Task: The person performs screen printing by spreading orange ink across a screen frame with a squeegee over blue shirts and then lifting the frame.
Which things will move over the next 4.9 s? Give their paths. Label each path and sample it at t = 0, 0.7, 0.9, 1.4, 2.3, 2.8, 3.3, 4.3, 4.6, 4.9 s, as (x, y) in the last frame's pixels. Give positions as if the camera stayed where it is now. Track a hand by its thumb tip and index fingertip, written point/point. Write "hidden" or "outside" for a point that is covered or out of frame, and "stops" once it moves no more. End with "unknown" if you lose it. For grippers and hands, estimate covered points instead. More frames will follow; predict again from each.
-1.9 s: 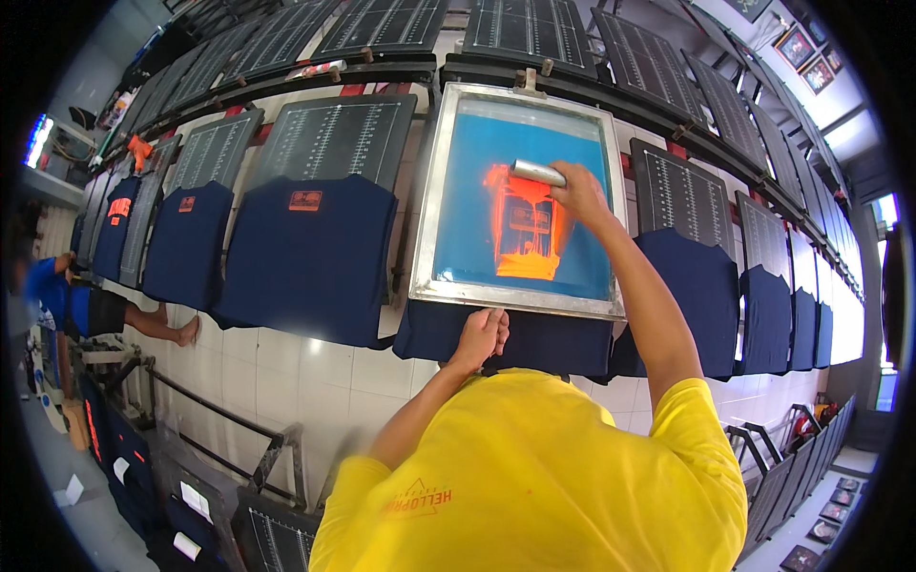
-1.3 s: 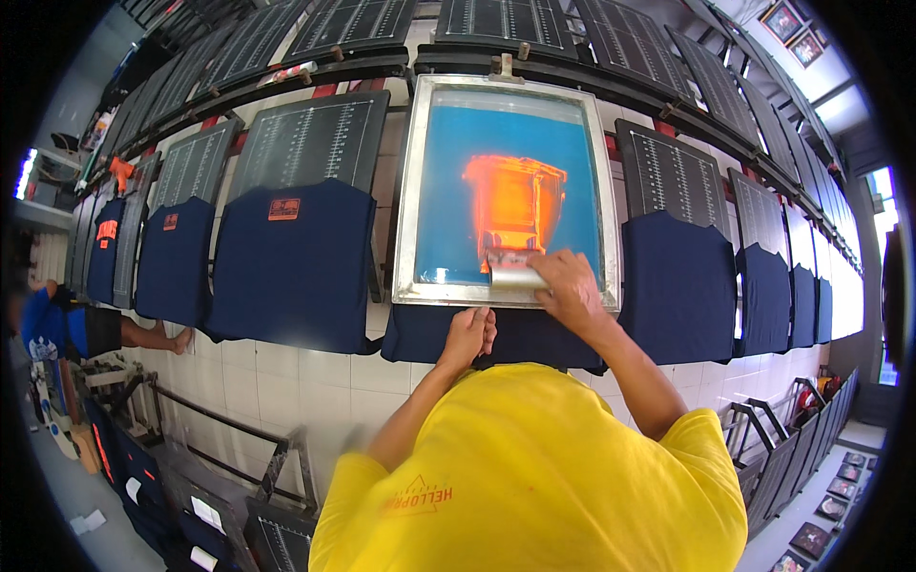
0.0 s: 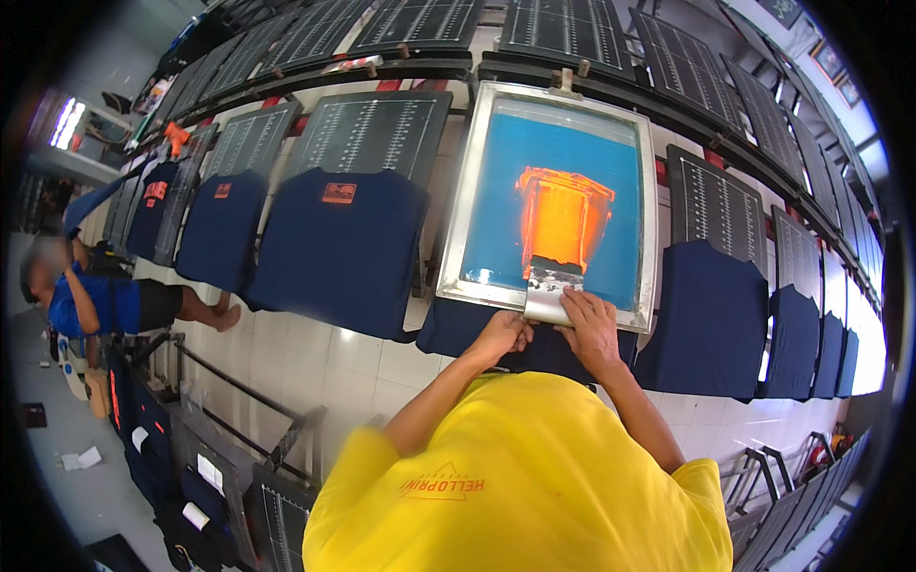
ink-stained metal squeegee: (551, 296) (547, 291) (547, 291) (547, 291) (553, 278) (563, 213) (550, 270) (547, 296) stops
left hand: (525, 319)/(534, 324) (453, 252)/(434, 236) (461, 256)/(442, 237) (459, 255)/(438, 233) (530, 294)/(542, 274) (536, 219)/(550, 204) (525, 285)/(540, 266) (521, 319)/(533, 300) (507, 300)/(510, 277) (445, 253)/(422, 232)
right hand: (561, 332)/(565, 298) (650, 278)/(651, 269) (649, 278)/(651, 270) (647, 279)/(651, 269) (568, 307)/(566, 281) (576, 222)/(572, 210) (571, 283)/(565, 268) (549, 331)/(558, 297) (595, 302)/(609, 279) (640, 285)/(649, 273)

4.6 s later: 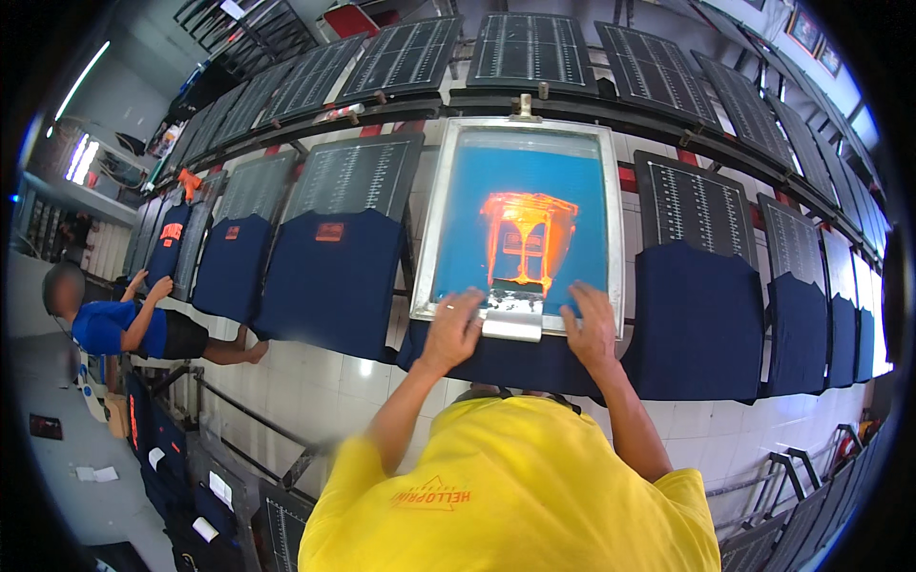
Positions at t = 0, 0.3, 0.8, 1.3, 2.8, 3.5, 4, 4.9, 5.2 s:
metal screen printing frame with blue mesh: (524, 225) (525, 222) (526, 222) (530, 223) (697, 249) (695, 250) (679, 248) (683, 266) (684, 269)
left hand: (476, 318)/(477, 296) (421, 280)/(401, 263) (427, 280)/(416, 265) (428, 274)/(418, 257) (635, 299)/(624, 282) (636, 301)/(619, 286) (567, 220)/(553, 220) (502, 140)/(461, 135) (499, 139)/(464, 131)
right hand: (563, 314)/(574, 290) (616, 294)/(625, 281) (618, 287)/(618, 280) (623, 285)/(624, 279) (753, 305)/(752, 300) (752, 308)/(750, 301) (752, 309)/(751, 302) (759, 332)/(759, 322) (760, 335)/(760, 325)

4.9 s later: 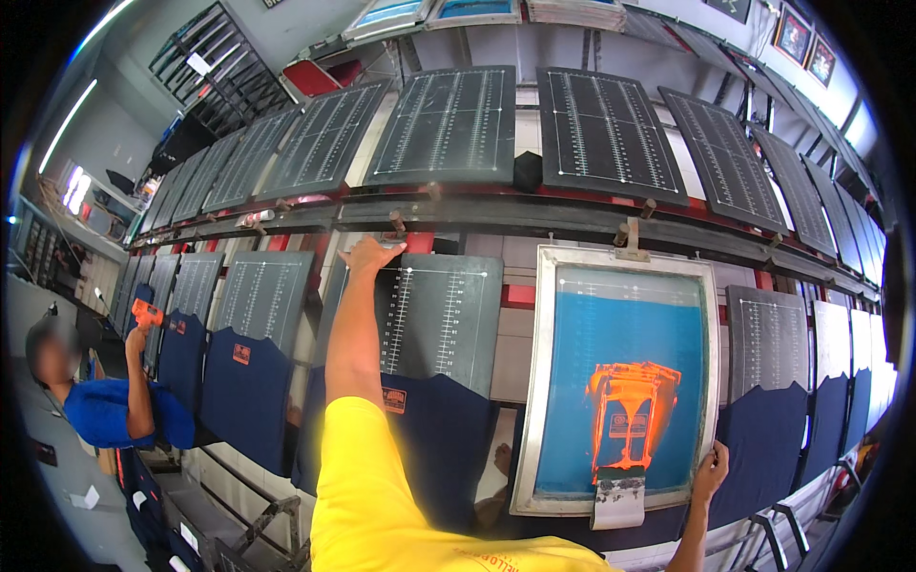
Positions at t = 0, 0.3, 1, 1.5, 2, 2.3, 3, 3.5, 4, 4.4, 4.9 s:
metal screen printing frame with blue mesh: (624, 382) (625, 384) (623, 384) (625, 379) (627, 383) (627, 383) (621, 379) (627, 390) (631, 391) (634, 393) (638, 412)
silver metal squeegee: (384, 246) (380, 239) (363, 240) (316, 236) (354, 195) (357, 204) stops
left hand: (405, 249)/(368, 242) (402, 248)/(369, 238) (370, 238)/(346, 234) (282, 233)/(302, 246) (355, 199)/(332, 205) (370, 216)/(336, 211) (465, 394)/(450, 366) (527, 447)/(502, 421) (518, 441)/(505, 422) (510, 438)/(491, 419) (576, 507)/(589, 507)
right hand: (712, 454)/(714, 443) (712, 458)/(715, 446) (714, 456)/(715, 445) (714, 455)/(716, 444) (716, 456)/(718, 445) (716, 456)/(718, 445) (710, 446)/(713, 433) (697, 431)/(698, 420) (693, 429)/(694, 420) (698, 426)/(700, 417) (630, 506)/(627, 490)

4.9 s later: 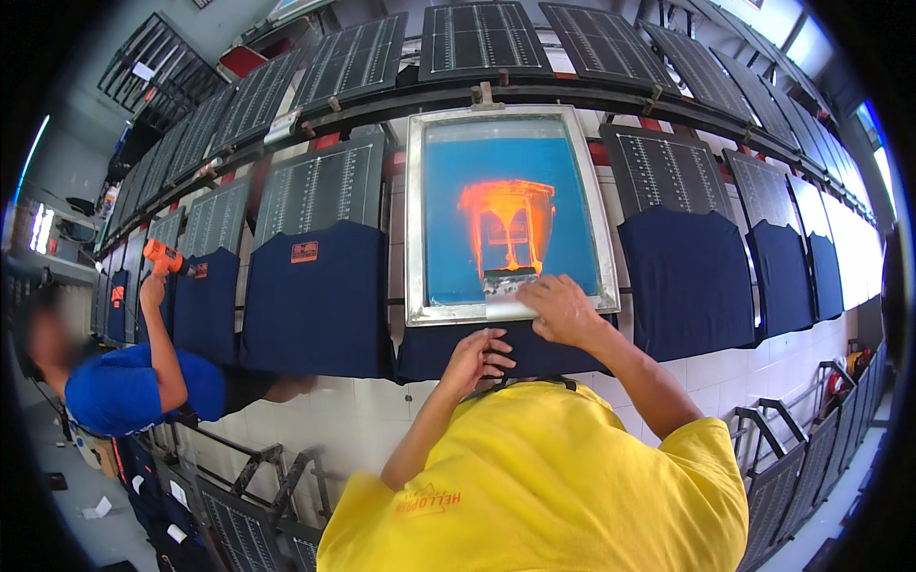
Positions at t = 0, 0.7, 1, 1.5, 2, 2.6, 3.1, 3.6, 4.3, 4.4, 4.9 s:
ink-stained metal squeegee: (510, 296) (509, 189) (508, 201) (516, 290) (505, 201) (518, 301) (516, 300) (516, 300) (514, 298) (513, 292) (508, 269)
left hand: (484, 330)/(502, 335) (498, 325)/(511, 336) (498, 326)/(512, 337) (497, 327)/(510, 339) (497, 325)/(511, 337) (496, 328)/(504, 343) (416, 280)/(409, 268) (421, 281)/(411, 270) (491, 323)/(497, 299) (493, 313)/(502, 290) (488, 289)/(498, 267)
right hand: (539, 321)/(525, 297) (529, 202)/(523, 188) (528, 213)/(521, 198) (541, 308)/(530, 280) (527, 218)/(518, 200) (536, 331)/(529, 301) (601, 267)/(615, 254) (596, 267)/(611, 260) (541, 325)/(527, 294) (540, 317)/(527, 288) (527, 284)/(520, 263)

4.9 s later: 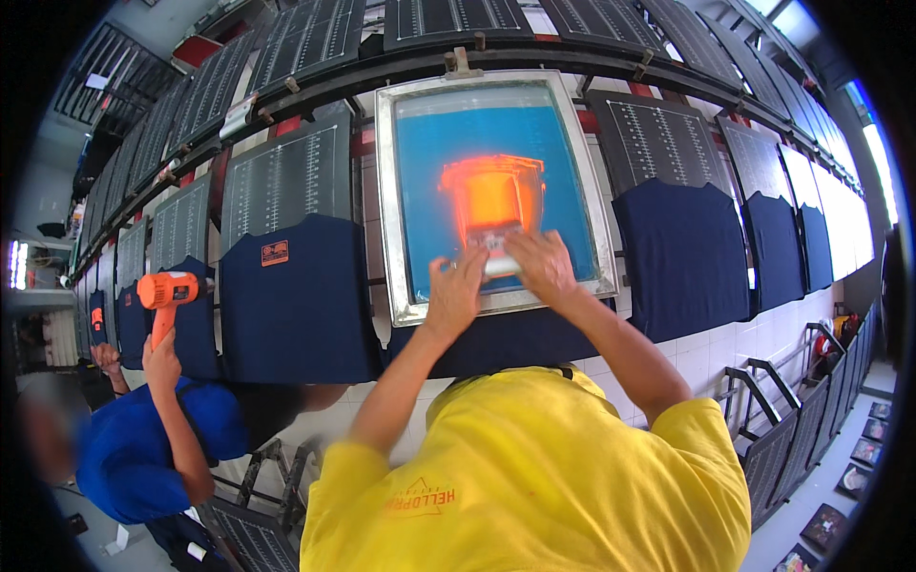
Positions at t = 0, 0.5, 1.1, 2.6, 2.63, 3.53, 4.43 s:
metal screen printing frame with blue mesh: (491, 192) (491, 192) (491, 192) (494, 186) (494, 184) (502, 184) (512, 180)
ink-stained metal squeegee: (497, 252) (500, 268) (493, 198) (513, 291) stops
left hand: (476, 276)/(486, 253) (478, 287)/(488, 263) (463, 206)/(475, 185) (399, 267)/(381, 255) (401, 268)/(384, 255) (403, 262)/(393, 245) (422, 243)/(417, 231)
right hand: (518, 267)/(509, 247) (525, 275)/(514, 260) (509, 199)/(509, 191) (581, 240)/(598, 229) (581, 241)/(598, 230) (595, 243)/(613, 227) (615, 231)/(635, 214)

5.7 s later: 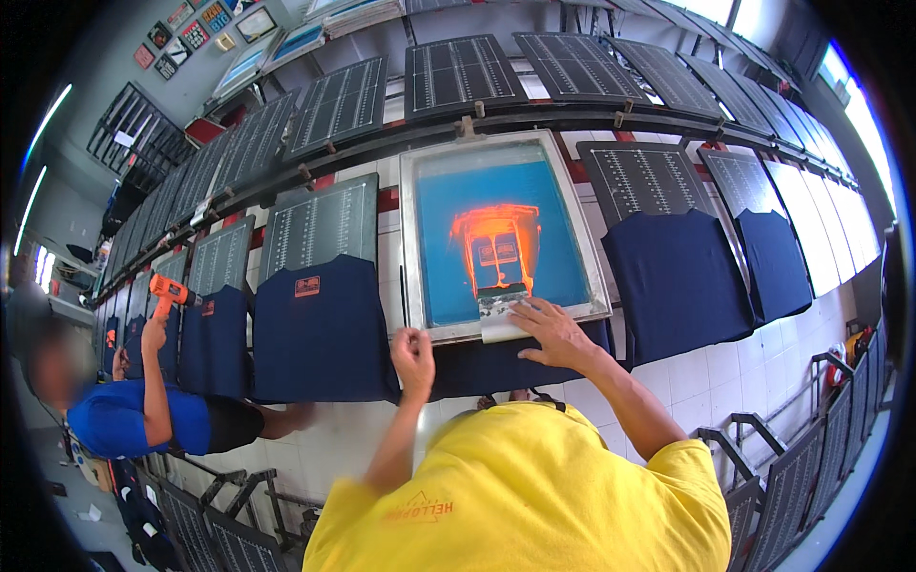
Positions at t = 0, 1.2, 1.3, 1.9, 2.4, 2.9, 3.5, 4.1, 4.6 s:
ink-stained metal squeegee: (504, 315) (490, 224) (496, 254) (503, 280) (503, 263) (508, 318) stops
left hand: (426, 331)/(425, 334) (497, 339)/(513, 348) (495, 340)/(510, 348) (496, 340)/(511, 351) (495, 340)/(510, 350) (497, 351)/(509, 356) (414, 303)/(397, 294) (421, 306)/(404, 303) (483, 337)/(488, 320)
right hand: (529, 342)/(521, 309) (509, 234)/(504, 222) (513, 261)/(506, 247) (525, 288)/(515, 273) (522, 272)/(514, 258) (524, 343)/(519, 311) (584, 276)/(600, 264) (585, 277)/(598, 268) (536, 340)/(519, 312)

